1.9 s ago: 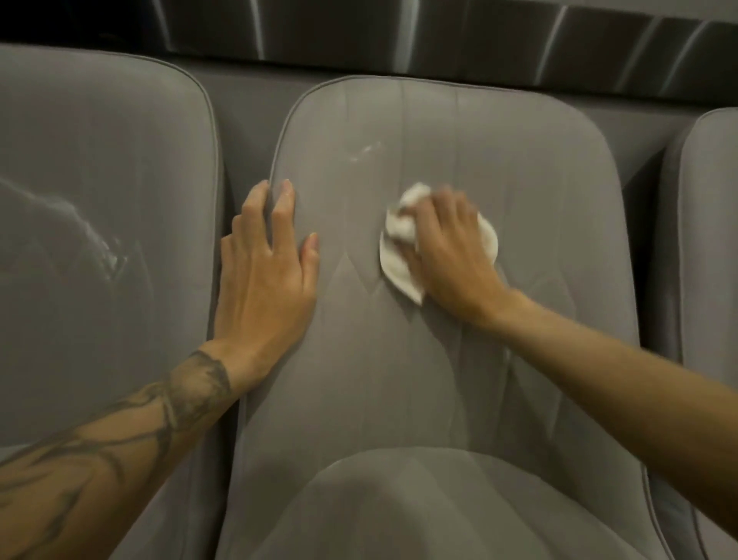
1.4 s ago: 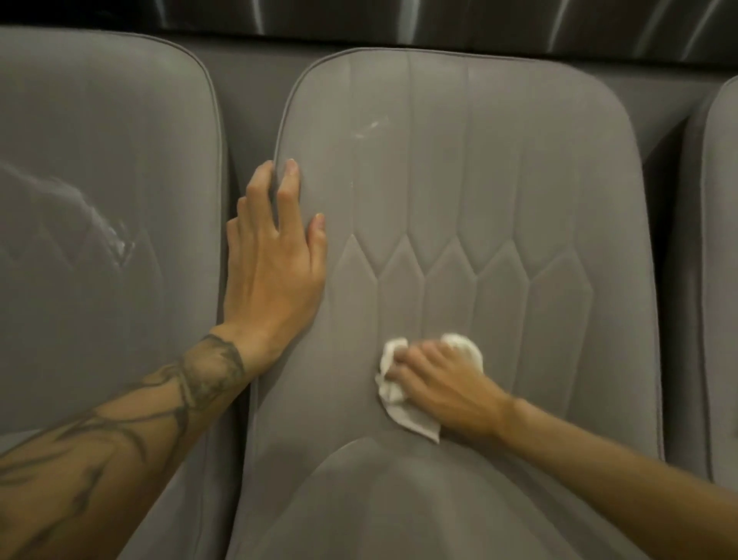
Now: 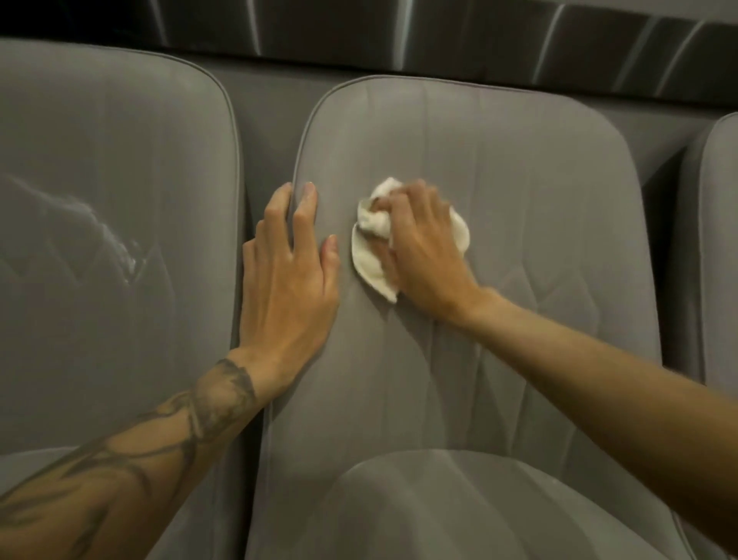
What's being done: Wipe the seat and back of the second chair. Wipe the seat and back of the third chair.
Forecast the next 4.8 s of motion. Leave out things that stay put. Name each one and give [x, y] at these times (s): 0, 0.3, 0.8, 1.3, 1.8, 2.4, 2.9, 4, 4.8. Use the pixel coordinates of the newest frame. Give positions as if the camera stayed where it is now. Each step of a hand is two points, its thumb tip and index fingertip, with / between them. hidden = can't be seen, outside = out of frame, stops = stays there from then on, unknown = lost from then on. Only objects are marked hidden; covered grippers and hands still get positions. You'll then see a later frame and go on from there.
white cleaning cloth: [395, 237] [389, 162] [396, 272] [381, 369] [365, 176] [324, 233] [318, 259] outside [534, 505]
left hand: [328, 238]/[306, 190] [323, 235]/[305, 189] [319, 236]/[303, 191] [320, 235]/[305, 190] [306, 238]/[302, 191] [273, 261]/[274, 242] [257, 311]/[265, 274] [257, 483]/[251, 420] [280, 494]/[259, 427]
right hand: [368, 228]/[379, 204] [371, 144]/[389, 120] [379, 263]/[387, 241] [358, 361]/[364, 341] [340, 147]/[368, 138] [288, 226]/[301, 198] [291, 248]/[305, 222] [309, 559]/[325, 523] [524, 477]/[518, 457]

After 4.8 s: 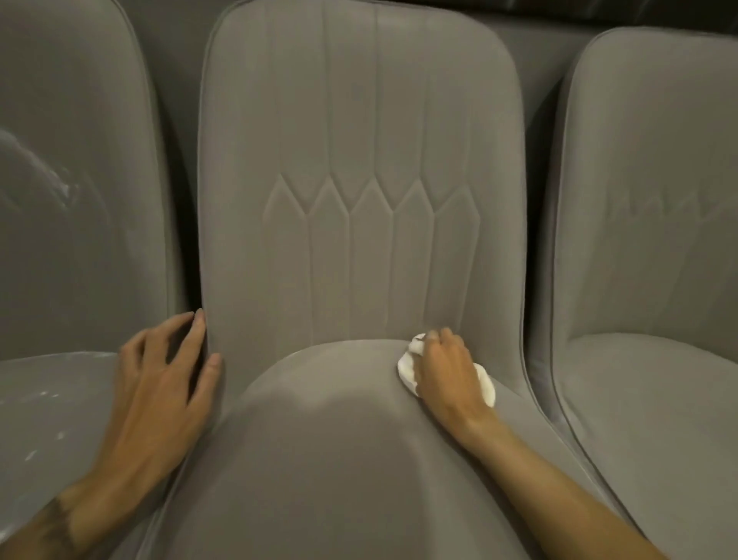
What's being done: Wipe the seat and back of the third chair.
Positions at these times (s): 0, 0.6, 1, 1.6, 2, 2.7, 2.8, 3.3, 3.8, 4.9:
white cleaning cloth: [431, 372] [292, 408] [233, 437] [119, 467] [120, 414] [118, 400] [86, 391] [56, 385] outside [21, 433]
left hand: [215, 359]/[201, 320] [201, 355]/[206, 315] [121, 407]/[151, 356] outside/[2, 384] outside outside outside outside outside outside
right hand: [424, 353]/[424, 341] [269, 391]/[275, 382] [218, 401]/[236, 406] [113, 424]/[133, 430] [84, 401]/[132, 375] [95, 373]/[134, 362] [63, 367]/[103, 358] [27, 366]/[68, 354] outside outside/[33, 403]

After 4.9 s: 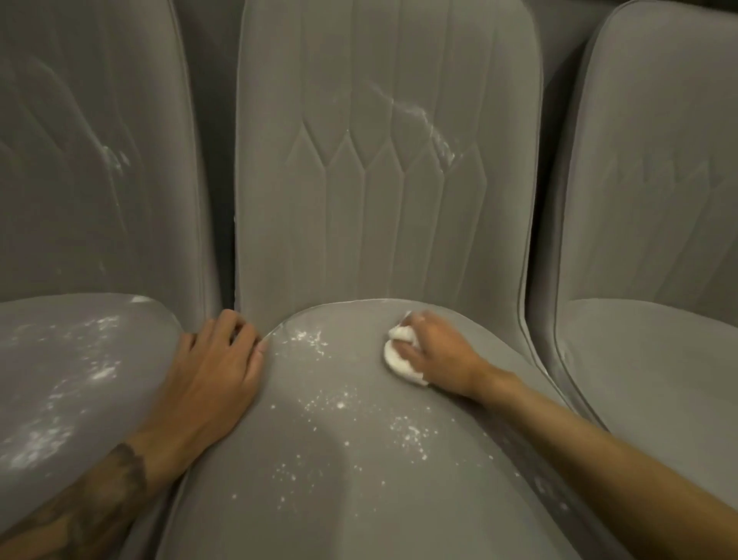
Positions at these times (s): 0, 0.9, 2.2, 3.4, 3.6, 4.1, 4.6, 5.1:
white cleaning cloth: [409, 353] [377, 351] [320, 350] [285, 361] [266, 366] [276, 372] [276, 356] [258, 410]
left hand: [254, 343]/[251, 353] [247, 343]/[250, 351] [232, 353]/[247, 347] [219, 366]/[242, 339] [228, 361]/[242, 340] [218, 366]/[241, 336] [219, 366]/[242, 339] [230, 359]/[240, 337]
right hand: [396, 342]/[402, 332] [364, 341]/[370, 328] [302, 342]/[313, 336] [268, 347]/[281, 344] [243, 354]/[259, 356] [253, 358]/[263, 356] [250, 343]/[268, 338] [226, 398]/[234, 390]

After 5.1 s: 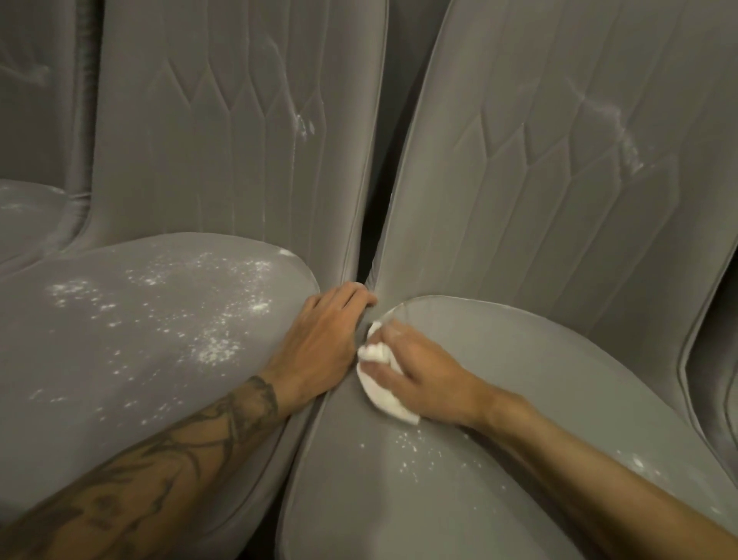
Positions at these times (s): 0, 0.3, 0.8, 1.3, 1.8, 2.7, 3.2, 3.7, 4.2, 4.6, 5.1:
white cleaning cloth: [387, 376] [384, 351] [389, 398] [386, 364] [364, 373] [390, 373] [359, 433] [371, 431] [424, 400] [470, 427] [502, 395]
left hand: [363, 324]/[375, 306] [361, 326]/[374, 309] [357, 322]/[373, 310] [351, 336]/[363, 308] [344, 334]/[362, 308] [348, 336]/[362, 308] stops
right hand: [364, 357]/[368, 352] [367, 329]/[377, 327] [362, 385]/[366, 373] [369, 346]/[374, 338] [344, 355]/[348, 343] [373, 352]/[382, 338] [328, 416]/[337, 393] [347, 415]/[352, 391] [408, 384]/[415, 371] [449, 413]/[452, 397] [486, 378]/[492, 370]

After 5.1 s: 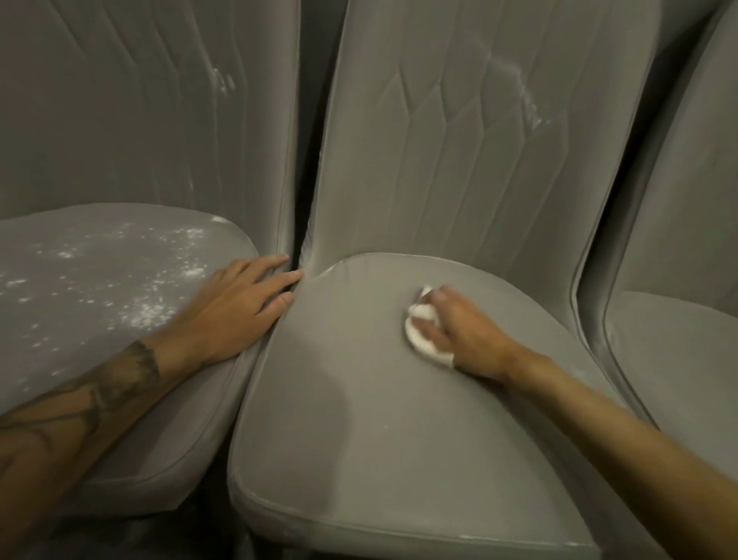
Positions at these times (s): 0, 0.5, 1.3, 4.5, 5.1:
white cleaning cloth: [429, 330] [456, 322] [442, 355] [541, 391] [544, 427]
left hand: [289, 291]/[300, 267] [287, 292]/[298, 267] [289, 293]/[298, 274] [241, 292]/[271, 283] [284, 290]/[294, 276]
right hand: [414, 317]/[421, 311] [445, 307]/[450, 307] [429, 341]/[431, 332] [531, 376]/[539, 368] [530, 408]/[540, 395]

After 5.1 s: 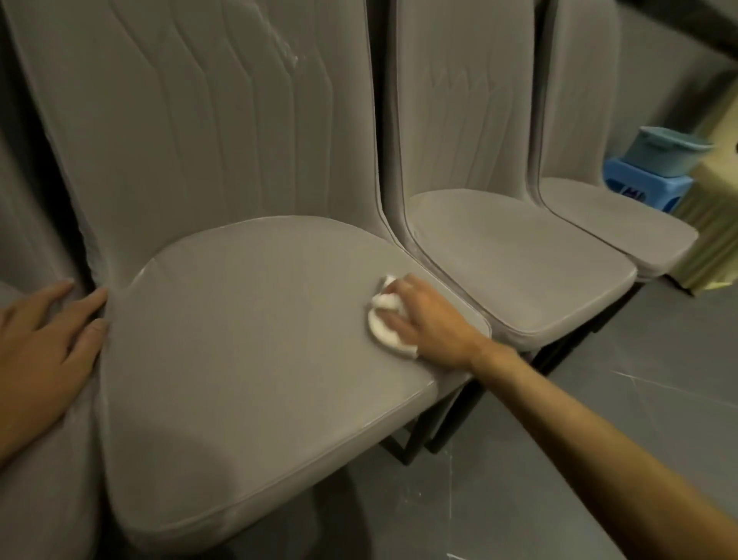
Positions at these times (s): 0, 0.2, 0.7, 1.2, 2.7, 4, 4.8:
white cleaning cloth: [393, 320] [414, 309] [410, 326] [361, 372] [236, 434] [425, 360] [297, 445]
left hand: [91, 319]/[99, 299] [96, 319]/[97, 293] [91, 315]/[97, 284] [87, 334]/[97, 305] [98, 319]/[99, 287] [101, 319]/[98, 298] [104, 321]/[104, 293]
right hand: [379, 311]/[383, 298] [392, 297]/[402, 289] [388, 312]/[397, 300] [327, 358]/[336, 334] [195, 423]/[201, 388] [405, 353]/[410, 336] [255, 433]/[265, 414]

